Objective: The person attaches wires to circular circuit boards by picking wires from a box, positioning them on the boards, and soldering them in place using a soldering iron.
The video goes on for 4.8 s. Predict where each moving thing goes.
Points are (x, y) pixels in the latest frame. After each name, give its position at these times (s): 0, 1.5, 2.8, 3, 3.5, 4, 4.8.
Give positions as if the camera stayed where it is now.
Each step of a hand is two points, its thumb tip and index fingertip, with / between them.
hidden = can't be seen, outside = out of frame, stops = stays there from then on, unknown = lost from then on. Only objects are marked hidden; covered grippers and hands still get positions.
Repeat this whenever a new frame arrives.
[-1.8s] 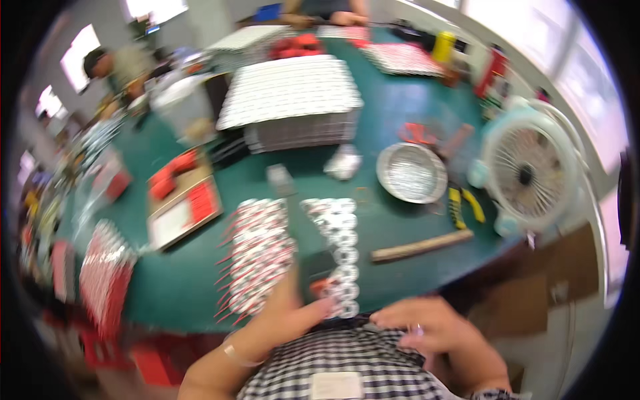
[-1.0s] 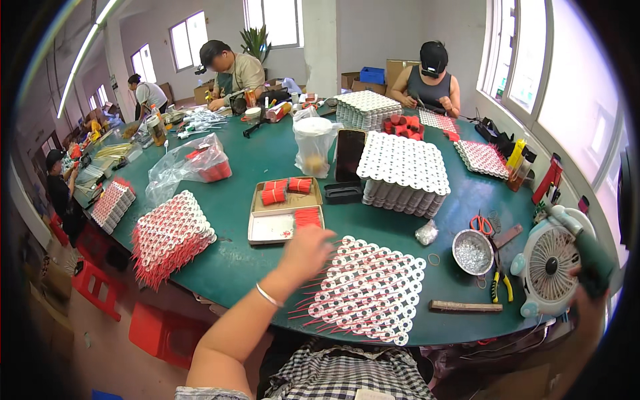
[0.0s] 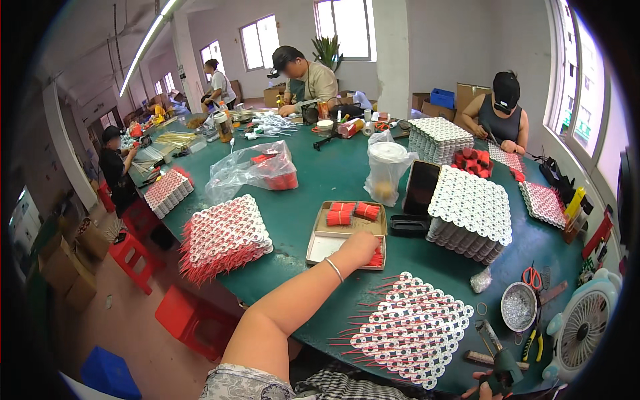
green soldering gun: (502, 358) (493, 361) (493, 355) (492, 354) (493, 355) (491, 354) (432, 368)
small bunch of red wires: hidden hidden hidden hidden (375, 252) (365, 281) (408, 374)
left hand: (372, 250)/(372, 250) (368, 246)/(367, 247) (374, 246)/(373, 248) (377, 246)/(375, 246) (376, 253)/(379, 252) (365, 285)/(368, 281) (407, 379)/(413, 381)
right hand: (488, 378)/(492, 366) (475, 383)/(481, 372) (477, 380)/(469, 386) (478, 380)/(469, 385) (473, 381)/(469, 377) (472, 352)/(470, 341) (416, 395)/(424, 367)

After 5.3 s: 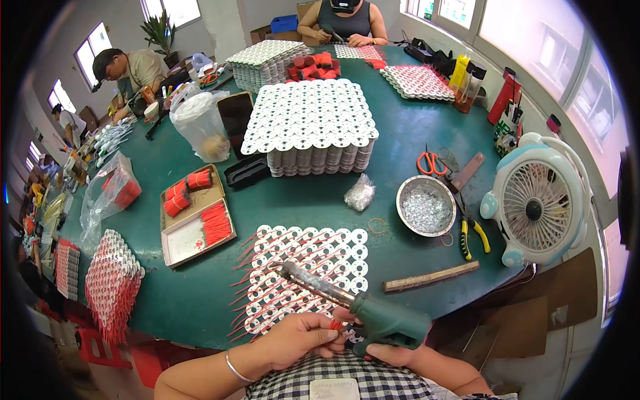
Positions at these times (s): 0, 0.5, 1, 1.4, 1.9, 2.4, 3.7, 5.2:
green soldering gun: (365, 308) (385, 301) (388, 302) (414, 298) (430, 326) (458, 285) (423, 270) (425, 289)
small bunch of red wires: (335, 325) (349, 320) (349, 326) (344, 336) (335, 321) (339, 279) (357, 252) (362, 254)
left hand: (336, 334)/(345, 333) (351, 328)/(350, 326) (353, 332)/(351, 332) (342, 342)/(350, 335) (320, 327)/(328, 320) (326, 286)/(330, 279) (351, 256)/(352, 254) (353, 258)/(356, 255)
right hand: (362, 350)/(348, 317) (346, 341)/(320, 311) (374, 334)/(357, 307) (412, 341)/(399, 306) (435, 355)/(414, 336) (454, 325)/(433, 309) (432, 293)/(428, 285) (423, 315)/(421, 301)

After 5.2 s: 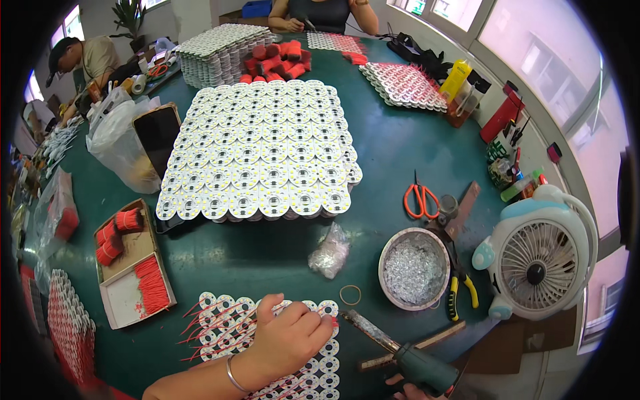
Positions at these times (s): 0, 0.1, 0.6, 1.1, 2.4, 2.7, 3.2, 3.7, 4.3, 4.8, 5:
green soldering gun: (405, 355) (403, 355) (395, 354) (428, 341) (394, 353) (397, 353) (420, 353) (428, 330) (406, 375) (418, 375) (394, 389)
small bunch of red wires: (332, 322) (332, 320) (333, 319) (332, 318) (332, 320) (332, 320) (331, 320) (321, 336) (325, 337) (321, 359) (320, 360)
wooden stick: (415, 347) (415, 347) (415, 347) (415, 347) (415, 347) (415, 347) (415, 347) (413, 347) (420, 322) stops
left hand: (321, 326)/(325, 324) (322, 325)/(326, 323) (324, 324)/(325, 321) (321, 323)/(325, 320) (323, 325)/(325, 320) (322, 325)/(324, 320) (320, 325)/(323, 322) (312, 337)/(315, 332) (313, 338)/(320, 334) (310, 359)/(317, 355) (310, 364)/(317, 361)
right hand: (402, 385)/(400, 366) (400, 383)/(399, 367) (396, 380)/(397, 370) (411, 377)/(409, 358) (397, 378)/(400, 361) (397, 379)/(400, 362) (404, 382)/(406, 359) (429, 365)/(423, 333) outside/(391, 388) outside/(399, 381) outside/(389, 382)

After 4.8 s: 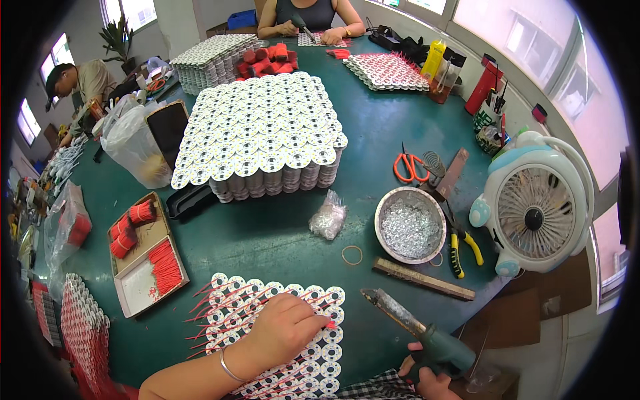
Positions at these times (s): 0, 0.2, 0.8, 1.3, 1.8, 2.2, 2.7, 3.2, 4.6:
green soldering gun: (430, 338) (409, 359) (397, 357) (393, 355) (401, 357) (410, 358) (397, 359) (407, 366) (392, 367)
left hand: (319, 326)/(325, 321) (319, 331)/(325, 325) (320, 327)/(325, 320) (318, 326)/(325, 319) (317, 326)/(324, 321) (324, 328)/(326, 326) (323, 328)/(327, 324) (323, 327)/(326, 322) (316, 339)/(323, 334)
right hand: (419, 368)/(412, 347) (406, 372)/(404, 352) (388, 373)/(391, 354) (393, 367)/(391, 345) (394, 379)/(397, 358) (397, 386)/(407, 364) (387, 385)/(391, 357) (394, 389)/(399, 361) (386, 380)/(388, 364)

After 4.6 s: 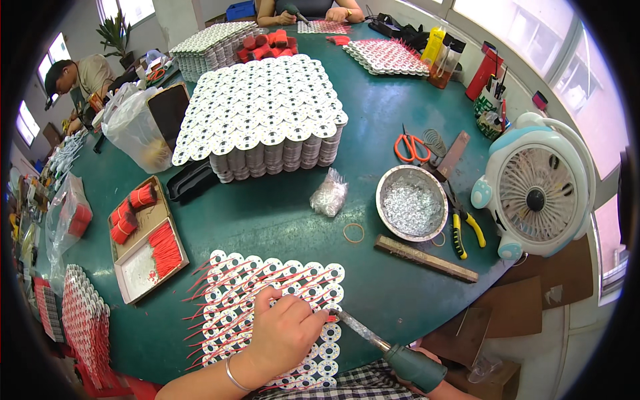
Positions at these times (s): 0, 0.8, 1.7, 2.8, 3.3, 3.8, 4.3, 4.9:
green soldering gun: (395, 354) (402, 359) (403, 357) (417, 358) (400, 364) (395, 363) (414, 366) (401, 367)
small bunch of red wires: (330, 319) (333, 324) (332, 321) (326, 336) (328, 338) stops
left hand: (317, 322)/(324, 317) (320, 327)/(322, 324) (323, 327)/(323, 322) (315, 338)/(316, 336) (319, 342)/(322, 337) (317, 341)/(320, 335) (320, 345)/(323, 340) (321, 347)/(324, 343)
right hand: (389, 367)/(391, 351) (399, 379)/(400, 360) (397, 378)/(402, 353) (408, 370)/(413, 354) (402, 378)/(405, 364) (397, 380)/(400, 367) (402, 383)/(407, 362) (404, 382)/(405, 370)

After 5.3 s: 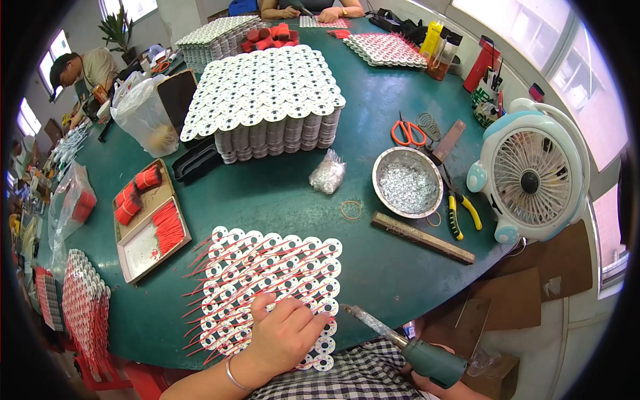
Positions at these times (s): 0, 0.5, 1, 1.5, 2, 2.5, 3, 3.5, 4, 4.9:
green soldering gun: (413, 350) (416, 344) (407, 357) (396, 355) (416, 352) (406, 359) (400, 361) (407, 366) (398, 366) (397, 359)
small bunch of red wires: (329, 319) (306, 338) (322, 332) (321, 331) (320, 330) (327, 333) (327, 333) (319, 343) stops
left hand: (319, 321)/(323, 322) (288, 347)/(296, 342) (311, 338)/(318, 332) unknown
right hand: (405, 366)/(407, 351) (406, 365)/(406, 350) (403, 376)/(403, 362) (398, 374)/(397, 358) (407, 374)/(407, 357) (407, 380)/(405, 368) (404, 377)/(400, 366) (406, 379)/(404, 365) (399, 383)/(398, 371) (404, 381)/(406, 365)

